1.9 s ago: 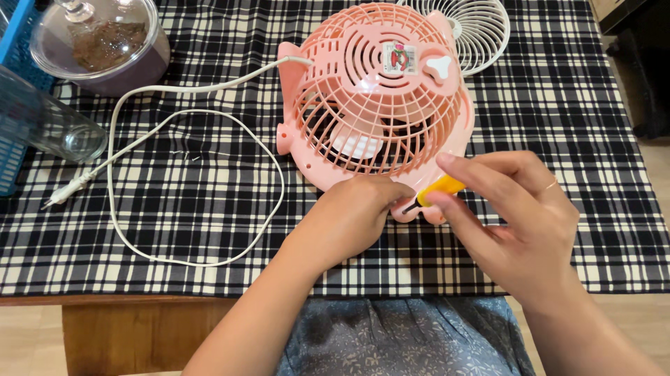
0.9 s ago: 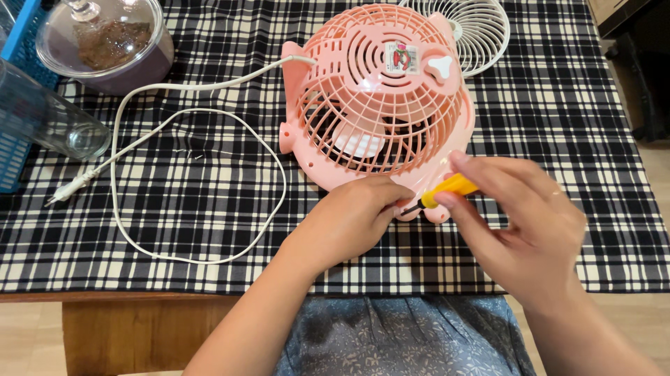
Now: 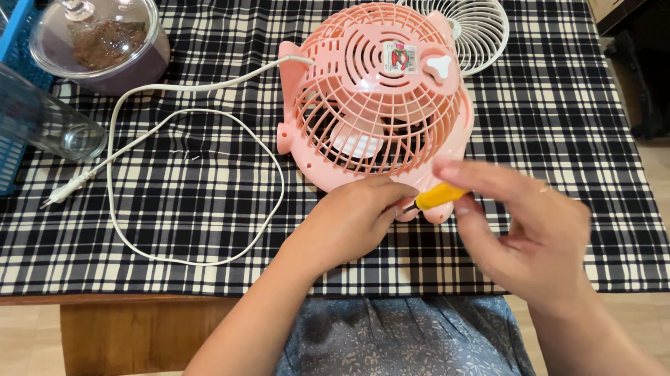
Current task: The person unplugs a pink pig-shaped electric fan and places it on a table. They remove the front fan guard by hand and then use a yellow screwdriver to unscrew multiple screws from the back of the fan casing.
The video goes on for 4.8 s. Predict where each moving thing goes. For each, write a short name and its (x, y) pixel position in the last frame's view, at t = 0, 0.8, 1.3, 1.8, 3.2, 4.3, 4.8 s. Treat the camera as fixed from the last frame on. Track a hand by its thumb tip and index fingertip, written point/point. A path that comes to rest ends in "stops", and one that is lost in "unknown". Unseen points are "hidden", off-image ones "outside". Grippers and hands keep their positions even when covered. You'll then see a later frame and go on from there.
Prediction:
yellow screwdriver: (435, 195) (437, 193) (440, 191) (436, 189) (461, 178) (443, 175) (456, 176)
left hand: (401, 209)/(411, 196) (401, 208)/(412, 197) (400, 209)/(411, 198) (400, 208)/(409, 199) (191, 148)/(183, 145) (335, 174)/(318, 157) (432, 198)/(455, 150)
right hand: (456, 202)/(460, 169) (442, 201)/(461, 168) (453, 194)/(460, 163) (445, 199)/(462, 159) (486, 185)/(523, 152) (465, 176)/(466, 149) (467, 177)/(485, 153)

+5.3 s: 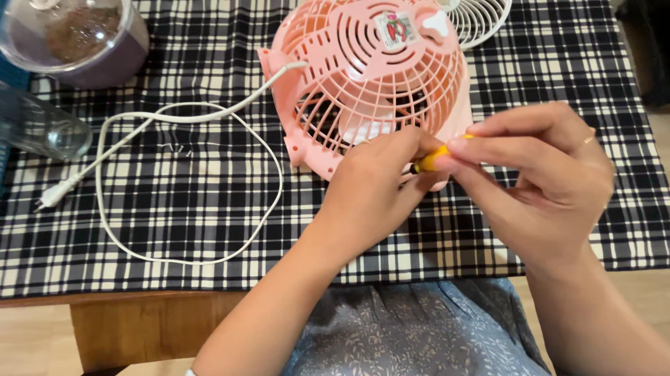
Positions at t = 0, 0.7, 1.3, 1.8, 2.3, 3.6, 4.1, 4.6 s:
left hand: (437, 176)/(433, 147) (432, 188)/(436, 142) (421, 179)/(431, 140) (415, 180)/(424, 143) (412, 173)/(406, 156) (411, 177)/(401, 166) (408, 178)/(409, 157) (403, 175)/(404, 162)
right hand: (444, 159)/(459, 135) (447, 168)/(447, 147) (462, 149)/(460, 125) (451, 157)/(458, 121) (437, 169)/(455, 128) (436, 159)/(449, 111) (449, 151)/(452, 127) (447, 153)/(455, 127)

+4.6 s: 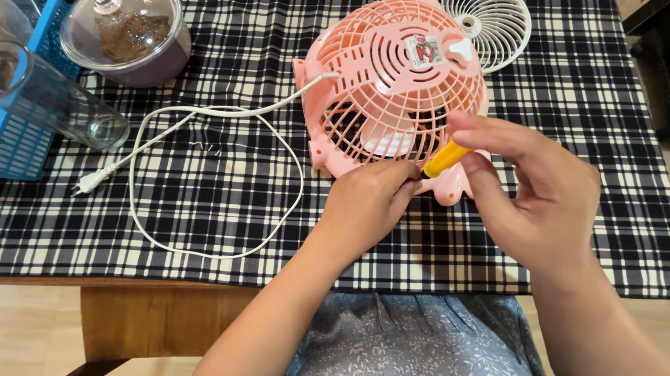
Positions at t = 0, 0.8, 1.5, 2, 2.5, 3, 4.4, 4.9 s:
pink pig-shaped electric fan: (396, 94) (396, 94) (398, 96) (392, 93) (380, 93) (371, 101) (377, 97) (381, 97)
yellow screwdriver: (443, 160) (452, 165) (456, 154) (489, 147) (455, 138) (381, 142) (436, 165) (434, 162)
left hand: (417, 184)/(418, 172) (426, 176)/(441, 125) (420, 170)/(424, 126) (406, 197)/(414, 175) (214, 151)/(207, 151) (324, 167)/(314, 140) (386, 193)/(382, 173) (434, 186)/(437, 158)
right hand: (461, 162)/(469, 137) (469, 165)/(466, 136) (468, 155)/(495, 117) (525, 139)/(569, 115) (487, 131)/(522, 109) (402, 141)/(413, 109) (455, 164)/(470, 141) (451, 162)/(465, 142)

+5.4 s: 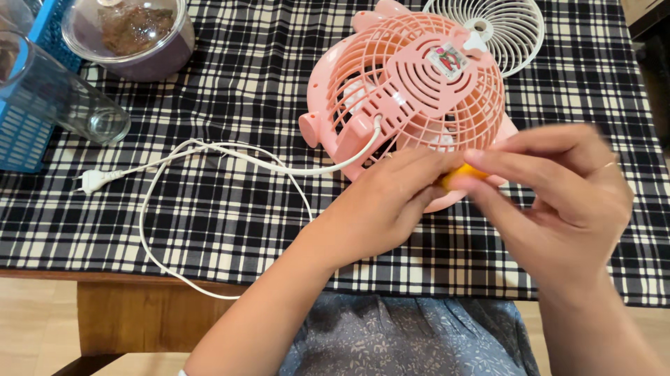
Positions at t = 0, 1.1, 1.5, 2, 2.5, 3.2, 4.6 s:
yellow screwdriver: (461, 175) (451, 174) (453, 179) (459, 162) (457, 168) (453, 176) (447, 170)
left hand: (435, 194)/(462, 155) (448, 204)/(450, 161) (455, 201)/(450, 162) (438, 194)/(450, 151) (435, 192)/(440, 167) (432, 196)/(425, 182) (422, 191)/(419, 180)
right hand: (462, 182)/(476, 152) (466, 177)/(480, 149) (460, 184)/(482, 152) (470, 169)/(488, 135) (475, 168)/(489, 144) (457, 172)/(471, 135) (471, 171)/(470, 144)

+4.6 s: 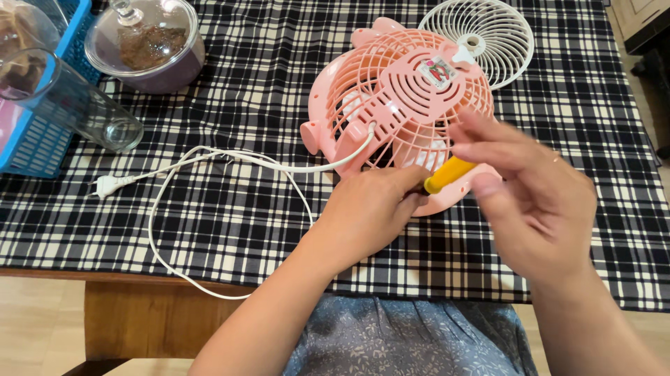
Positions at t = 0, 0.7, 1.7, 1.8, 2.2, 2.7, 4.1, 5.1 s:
yellow screwdriver: (447, 174) (459, 173) (462, 174) (458, 175) (440, 181) (460, 173) (425, 179) (437, 186)
left hand: (423, 197)/(421, 185) (430, 205)/(418, 191) (408, 198)/(417, 187) (408, 198)/(417, 187) (406, 198)/(412, 189) (403, 210)/(413, 194) (380, 214)/(373, 194) (420, 212)/(425, 184)
right hand: (471, 176)/(470, 149) (440, 186)/(460, 134) (448, 183)/(474, 120) (444, 184)/(468, 120) (443, 192)/(448, 134) (467, 184)/(492, 120) (426, 178)/(441, 134) (452, 187)/(448, 153)

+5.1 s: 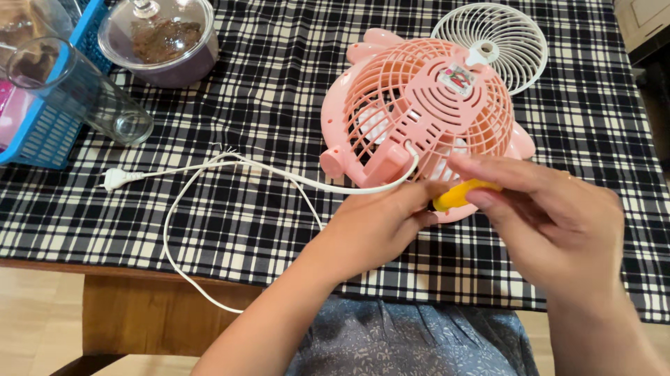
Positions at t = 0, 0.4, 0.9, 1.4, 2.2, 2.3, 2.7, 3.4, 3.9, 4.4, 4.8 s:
yellow screwdriver: (460, 195) (468, 192) (458, 189) (445, 194) (461, 184) (458, 188) (461, 180) (456, 176) (464, 184) stops
left hand: (436, 219)/(442, 191) (437, 214)/(440, 196) (450, 214)/(447, 185) (453, 210)/(448, 176) (440, 208)/(447, 175) (446, 210)/(441, 176) (427, 210)/(442, 177) (428, 210)/(439, 177) (423, 213)/(429, 196) (421, 213)/(425, 195) (420, 213)/(420, 199)
right hand: (474, 196)/(473, 162) (465, 190)/(479, 151) (466, 195)/(480, 162) (454, 191)/(466, 162) (490, 182)/(483, 157) (489, 189)/(481, 163) (486, 182)/(484, 155) (474, 177)/(488, 151) (463, 190)/(471, 149) (471, 190)/(470, 150) (475, 191)/(476, 149)

